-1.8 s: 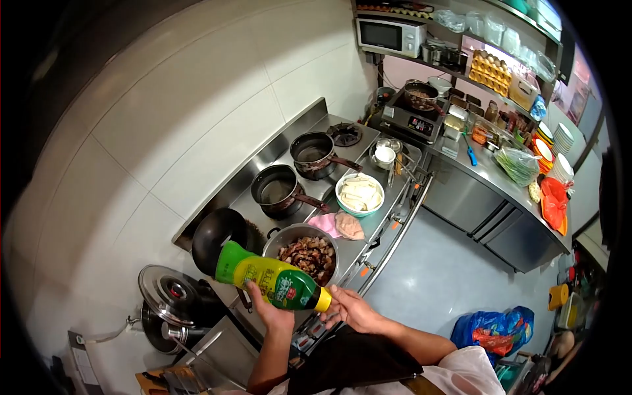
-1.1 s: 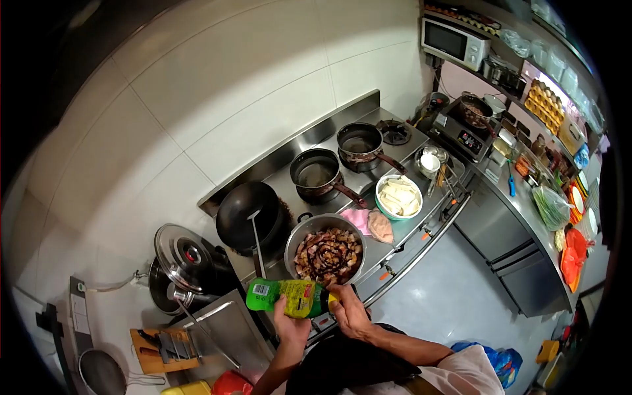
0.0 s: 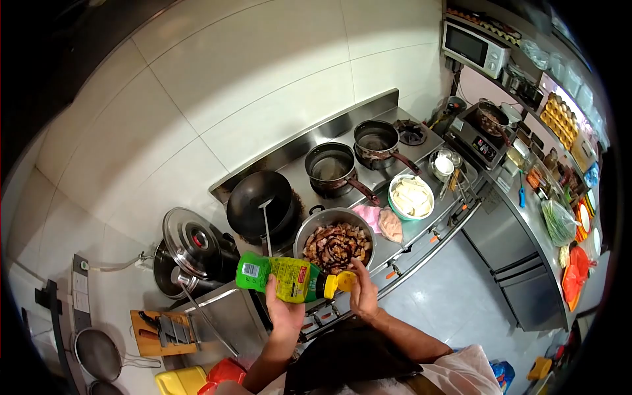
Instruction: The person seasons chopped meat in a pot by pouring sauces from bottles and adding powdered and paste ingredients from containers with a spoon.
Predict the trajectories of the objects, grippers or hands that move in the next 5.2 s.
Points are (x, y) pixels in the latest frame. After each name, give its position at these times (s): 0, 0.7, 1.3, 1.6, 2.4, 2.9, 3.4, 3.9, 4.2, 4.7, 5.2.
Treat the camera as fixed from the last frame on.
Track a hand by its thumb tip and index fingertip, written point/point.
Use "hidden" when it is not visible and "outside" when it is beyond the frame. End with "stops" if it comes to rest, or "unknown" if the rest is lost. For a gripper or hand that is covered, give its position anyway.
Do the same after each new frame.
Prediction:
green sauce bottle with yellow cap: (285, 278) (323, 212) (328, 212) (328, 212) (317, 216) (319, 212) (315, 204) (326, 217) (316, 224) (307, 198) (338, 199)
left hand: (270, 277)/(279, 264) (336, 234)/(329, 211) (337, 234)/(327, 203) (342, 238)/(324, 201) (341, 242)/(313, 201) (340, 237)/(314, 202) (331, 224)/(312, 190) (338, 236)/(323, 207) (326, 242)/(310, 217) (317, 217)/(300, 188) (349, 214)/(337, 189)
right hand: (353, 279)/(355, 261) (335, 237)/(331, 200) (358, 178)/(329, 187) (345, 183)/(321, 192) (336, 176)/(318, 191) (336, 178)/(323, 179) (333, 176)/(319, 178) (333, 240)/(331, 207) (325, 249)/(322, 221) (320, 215)/(312, 191) (347, 215)/(346, 183)

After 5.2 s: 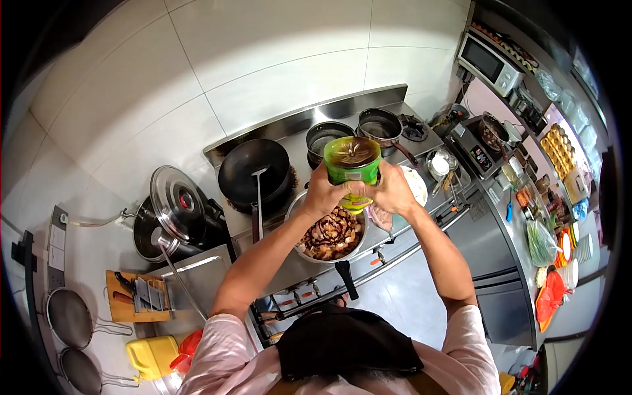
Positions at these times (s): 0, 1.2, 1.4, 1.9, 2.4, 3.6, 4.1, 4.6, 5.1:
green sauce bottle with yellow cap: (353, 170) (347, 166) (342, 171) (342, 155) (324, 165) (312, 160) (275, 179) (256, 201) (65, 277)
left hand: (363, 185)/(354, 160) (356, 188)/(343, 155) (354, 193)/(340, 161) (352, 177)/(339, 146) (338, 189)/(326, 159) (328, 180)/(310, 151) (263, 169)/(260, 161) (241, 195)/(234, 188) (57, 285)/(45, 291)
right hand: (359, 187)/(362, 156) (351, 188)/(353, 158) (348, 193)/(350, 162) (348, 177)/(348, 146) (336, 191)/(340, 158) (325, 179)/(325, 145) (342, 156)/(323, 161) (315, 175)/(303, 189) (299, 195)/(284, 193)

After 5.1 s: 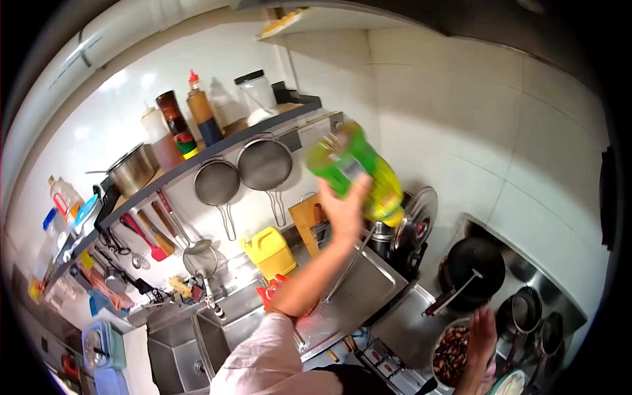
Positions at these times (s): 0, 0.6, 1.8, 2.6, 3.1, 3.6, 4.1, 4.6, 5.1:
green sauce bottle with yellow cap: (357, 175) (209, 91) (223, 110) stops
left hand: (365, 177)/(335, 158) (213, 74)/(188, 81) (385, 253)/(387, 245) outside (408, 381)/(400, 381) (407, 378)/(398, 377) (405, 376)/(402, 372) (403, 375)/(403, 367) (401, 374)/(404, 365)
right hand: (494, 320)/(489, 308) (479, 345)/(475, 341) outside unknown

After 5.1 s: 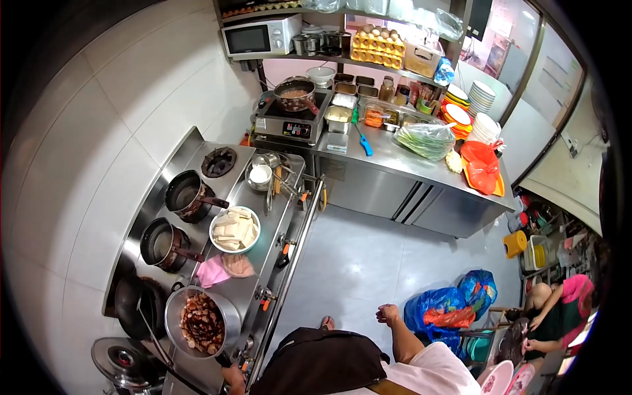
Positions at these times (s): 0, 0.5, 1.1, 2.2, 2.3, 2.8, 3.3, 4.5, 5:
metal container of yellow powder: (338, 118) (338, 118) (338, 118) (338, 118) (338, 118) (338, 118) (338, 118) (332, 140) (305, 241)
metal spoon: hidden hidden hidden hidden hidden (342, 121) (342, 121) (340, 143) (299, 227)
left hand: (235, 366)/(228, 365) (235, 364)/(231, 362) (234, 363)/(224, 364) (235, 349)/(228, 358) (242, 339)/(235, 348) (306, 269)/(302, 270) (334, 133)/(333, 134) (327, 144)/(326, 145) (316, 257)/(322, 261)
right hand: (379, 308)/(378, 308) (384, 322)/(381, 323) (381, 313)/(379, 314) (392, 227)/(390, 229) (390, 210)/(388, 213) (365, 114)/(361, 117) (355, 117)/(353, 121) (357, 128)/(355, 132) (316, 195)/(312, 197)

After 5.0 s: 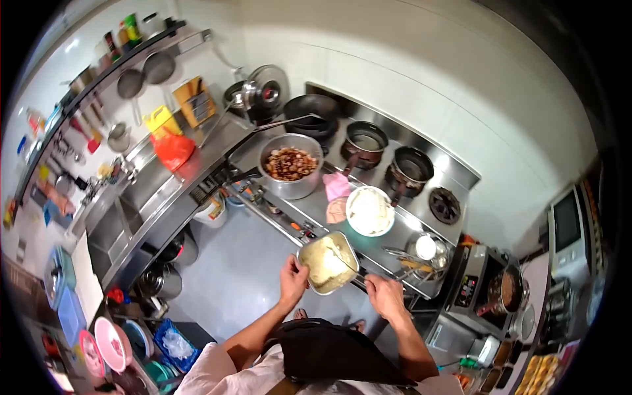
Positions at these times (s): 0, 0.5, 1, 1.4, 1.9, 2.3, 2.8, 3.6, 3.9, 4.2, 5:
metal container of yellow powder: (328, 263) (262, 204) (254, 154) (250, 144) (258, 143) (270, 145) (262, 143) (270, 145) (260, 146) (244, 146) (311, 183)
metal spoon: (346, 264) (276, 217) (264, 160) (291, 141) (280, 135) (276, 148) (288, 136) (271, 148) (277, 142) (282, 143) (306, 159)
left hand: (306, 265)/(300, 269) (238, 208)/(233, 212) (234, 153)/(230, 158) (232, 141)/(229, 143) (238, 137)/(234, 139) (250, 135)/(245, 136) (244, 134)/(240, 136) (248, 132)/(244, 134) (241, 135)/(236, 137) (226, 136)/(222, 139) (286, 161)/(278, 161)
right hand: (369, 283)/(369, 280) (291, 216)/(289, 216) (283, 158)/(283, 160) (302, 147)/(302, 147) (294, 141)/(294, 138) (287, 149)/(287, 149) (305, 144)/(305, 144) (285, 151)/(284, 151) (289, 148)/(289, 148) (295, 150)/(295, 148) (311, 186)/(313, 180)

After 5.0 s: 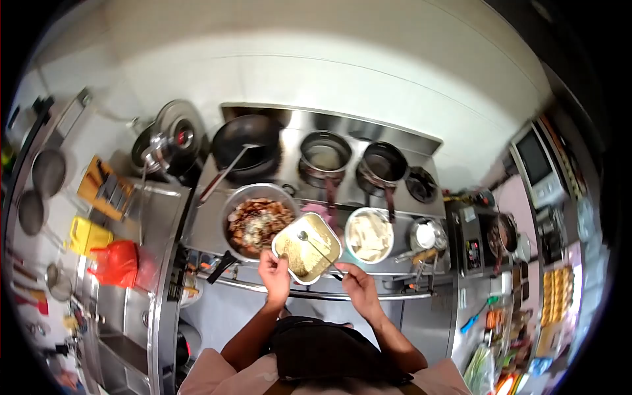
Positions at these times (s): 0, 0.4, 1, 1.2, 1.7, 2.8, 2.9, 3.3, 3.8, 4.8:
metal container of yellow powder: (307, 248) (427, 285) (483, 301) (491, 291) (488, 287) (486, 293) stops
metal spoon: (319, 252) (436, 299) (492, 306) (498, 296) (495, 295) (505, 300) (505, 300) hidden hidden hidden
metal container of white powder: (506, 283) (506, 283) (506, 283) (506, 283) (506, 283) (507, 284) (507, 284) (513, 287) (530, 283) (392, 317)
small metal spoon: hidden hidden (503, 289) (503, 289) (503, 289) (510, 292) (510, 292) (510, 292) (527, 286) (402, 285)
left hand: (285, 256)/(278, 263) (417, 285)/(411, 291) (484, 294)/(481, 294) (492, 284)/(490, 284) (488, 284)/(487, 283) (503, 280)/(498, 281) (502, 281)/(498, 280) (508, 280)/(506, 279) (522, 276)/(521, 276) (361, 326)/(358, 335)
right hand: (342, 279)/(337, 268) (432, 326)/(425, 317) (490, 330)/(488, 327) (496, 328)/(494, 325) (503, 321)/(500, 319) (522, 298)/(519, 297) (522, 299)/(520, 297) (523, 299)/(521, 298) (542, 294)/(540, 295) (450, 288)/(438, 291)

